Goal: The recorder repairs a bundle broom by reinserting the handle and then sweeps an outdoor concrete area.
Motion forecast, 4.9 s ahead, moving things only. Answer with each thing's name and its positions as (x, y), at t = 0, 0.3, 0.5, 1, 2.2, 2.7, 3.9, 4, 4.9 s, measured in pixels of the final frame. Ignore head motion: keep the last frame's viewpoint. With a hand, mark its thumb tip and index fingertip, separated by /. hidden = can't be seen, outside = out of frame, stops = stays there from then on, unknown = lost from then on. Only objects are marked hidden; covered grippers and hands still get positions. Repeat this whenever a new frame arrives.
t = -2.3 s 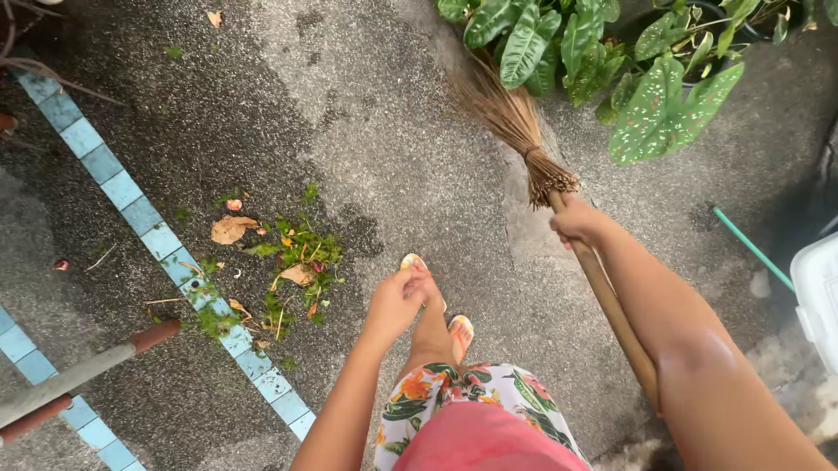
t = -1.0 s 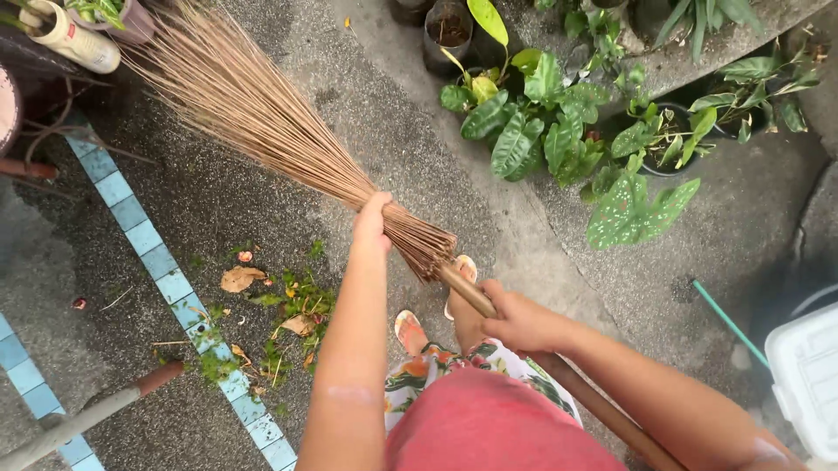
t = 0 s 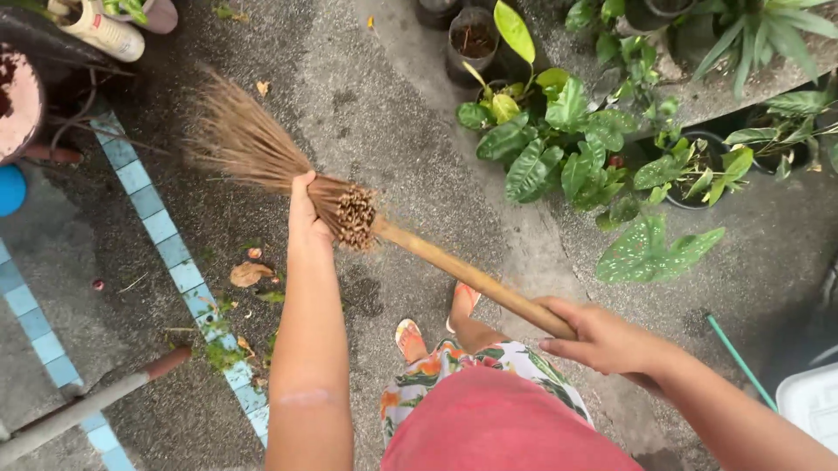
bundle of brown broom sticks: (281, 165) (297, 183) (306, 189) (264, 197) (248, 275) (326, 281) (271, 285) (273, 298) (191, 335)
wooden broom handle: (530, 311) (509, 294) (515, 303) (549, 374) (429, 372) (420, 371) outside outside (434, 455)
left hand: (311, 170)/(323, 172) (318, 174)/(337, 175) (322, 184)/(338, 182) (302, 228)/(312, 220) (224, 270)/(249, 249) (311, 273)/(329, 266) (359, 359)/(359, 326) (358, 378)/(344, 332) (296, 394)/(273, 343)
right hand: (540, 348)/(520, 306) (534, 322)/(522, 292) (535, 334)/(527, 294) (519, 388)/(508, 335) (447, 420)/(455, 377) (437, 406)/(444, 371) (394, 386)/(362, 327) (390, 409)/(355, 332) (352, 427)/(321, 347)

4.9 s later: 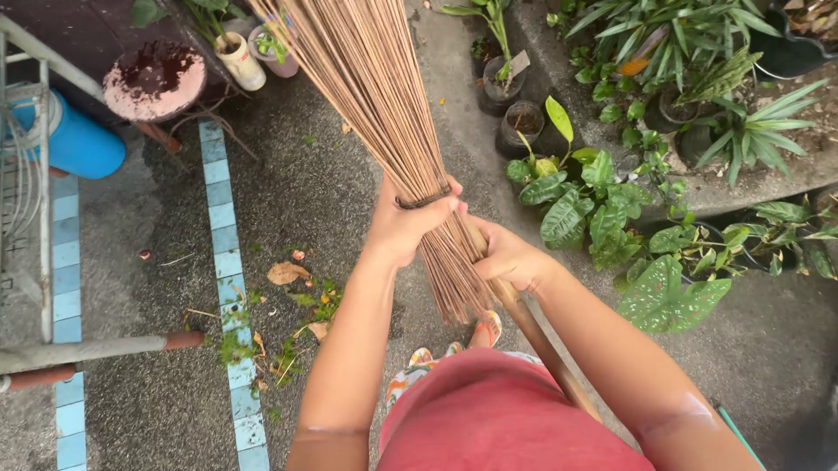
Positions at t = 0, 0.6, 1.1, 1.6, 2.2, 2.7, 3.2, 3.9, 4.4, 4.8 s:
bundle of brown broom sticks: (401, 144) (285, 177) (142, 205) outside outside outside outside outside outside outside
wooden broom handle: (524, 318) (432, 288) (324, 213) (176, 446) outside outside outside outside outside outside
left hand: (454, 205)/(439, 175) (339, 225)/(303, 189) (248, 233)/(199, 225) outside outside outside outside outside outside outside
right hand: (464, 276)/(438, 228) (371, 261)/(356, 232) (274, 224)/(260, 216) outside outside outside outside outside outside outside

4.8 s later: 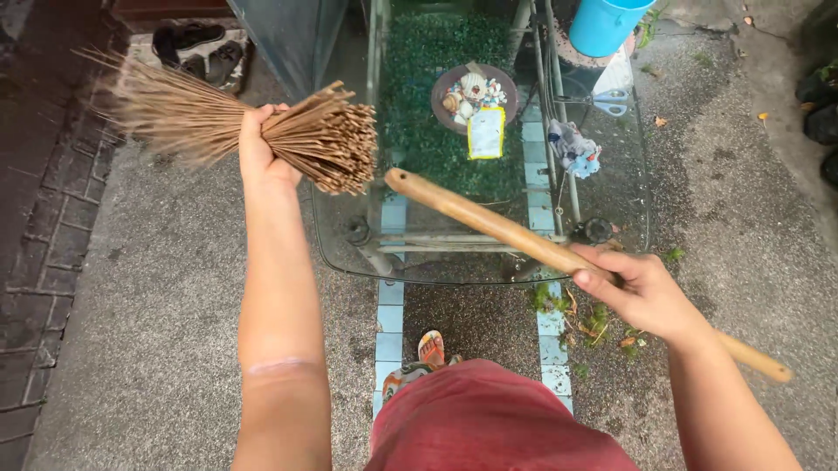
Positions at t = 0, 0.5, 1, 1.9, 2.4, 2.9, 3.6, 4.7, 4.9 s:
bundle of brown broom sticks: (242, 127) (235, 157) (231, 167) (201, 164) (213, 163) (397, 150) (387, 147) (401, 129) (395, 131)
wooden broom handle: (576, 266) (555, 264) (601, 292) (589, 366) (588, 253) (569, 250) (495, 199) (451, 192) (452, 188)
left hand: (268, 106)/(271, 109) (246, 140)/(259, 142) (259, 164)/(268, 166) (187, 145)/(217, 142) (272, 165)/(264, 162) (421, 191)/(394, 168) (416, 196)/(404, 175) (420, 185)/(409, 147) (420, 180)/(411, 154)
right hand: (579, 278)/(569, 249) (544, 274)/(534, 241) (532, 302)/(525, 258) (544, 374)/(540, 326) (575, 276)/(588, 245) (557, 267)/(572, 240) (461, 188)/(464, 136) (413, 154)/(419, 129) (409, 146)/(418, 124)

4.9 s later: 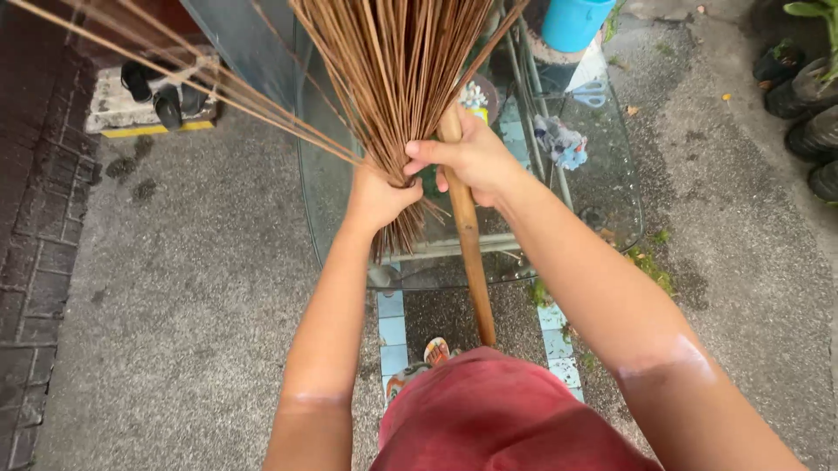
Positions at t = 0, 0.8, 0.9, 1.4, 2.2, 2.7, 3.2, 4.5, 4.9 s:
bundle of brown broom sticks: (393, 131) (242, 100) (204, 95) (189, 176) (173, 218) (164, 230) (208, 237) (283, 200) (273, 195)
wooden broom handle: (458, 183) (555, 207) (572, 217) (587, 258) (618, 280) (648, 298) (634, 290) (682, 361) (766, 348)
left hand: (421, 179)/(409, 153) (268, 80)/(262, 75) (224, 72)/(228, 82) (182, 154)/(201, 152) (174, 201)/(189, 201) (174, 217)/(185, 217) (202, 219)/(213, 219) (296, 182)/(312, 183) (295, 177)/(305, 181)
right hand: (412, 144)/(417, 121) (562, 213)/(544, 198) (587, 230)/(569, 210) (592, 276)/(584, 247) (606, 293)/(599, 258) (615, 306)/(603, 268) (598, 306)/(588, 268) (590, 341)/(587, 296) (610, 328)/(592, 300)

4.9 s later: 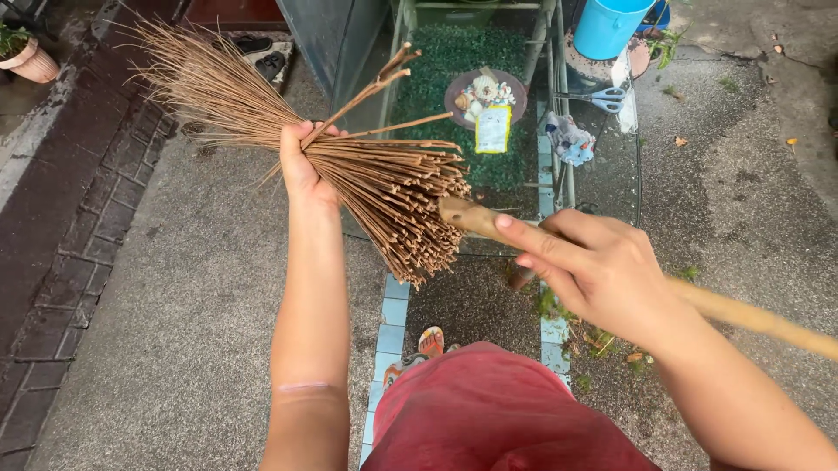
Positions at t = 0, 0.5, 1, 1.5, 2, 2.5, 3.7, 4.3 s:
bundle of brown broom sticks: (285, 133) (283, 131) (290, 136) (292, 140) (301, 156) (317, 159) (301, 161) (262, 119)
wooden broom handle: (642, 279) (646, 270) (652, 245) (657, 247) (657, 230) (664, 187) (629, 251) (487, 297)
left hand: (305, 122)/(313, 127) (304, 124)/(309, 128) (308, 130)/(315, 136) (307, 133)/(313, 136) (301, 139)/(311, 141) (309, 145)/(320, 149) (301, 154)/(312, 159) (288, 116)/(289, 122)
right hand: (523, 261)/(499, 221) (523, 248)/(496, 200) (517, 242)/(483, 198) (504, 239)/(472, 191) (483, 211)/(482, 172) (483, 203)/(465, 157) (434, 235)/(456, 204) (419, 236)/(457, 160)

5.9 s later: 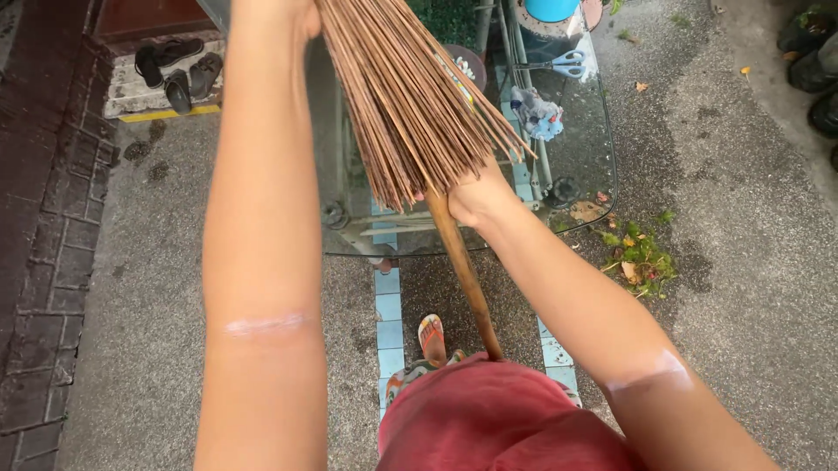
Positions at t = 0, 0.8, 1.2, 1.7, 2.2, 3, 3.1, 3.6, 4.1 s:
bundle of brown broom sticks: (380, 46) (446, 61) (458, 64) (477, 97) (502, 105) (523, 137) (524, 140) (556, 161) (711, 176)
wooden broom handle: (456, 249) (466, 274) (467, 282) (466, 286) (469, 289) (479, 301) (480, 302) (495, 325) (546, 323)
left hand: outside (468, 31)/(463, 18) (479, 61)/(478, 28) (509, 92)/(506, 27) (531, 126)/(492, 42) (531, 200)/(526, 144) (531, 203)/(529, 144) (554, 237)/(547, 176) (546, 343)/(576, 300)
right hand: (429, 142)/(424, 143) (483, 248)/(481, 196) (546, 93)/(548, 63) (453, 53)/(469, 19) (482, 86)/(502, 44) (509, 116)/(514, 96) (511, 123)/(515, 101) (532, 169)/(542, 150) (715, 149)/(722, 141)

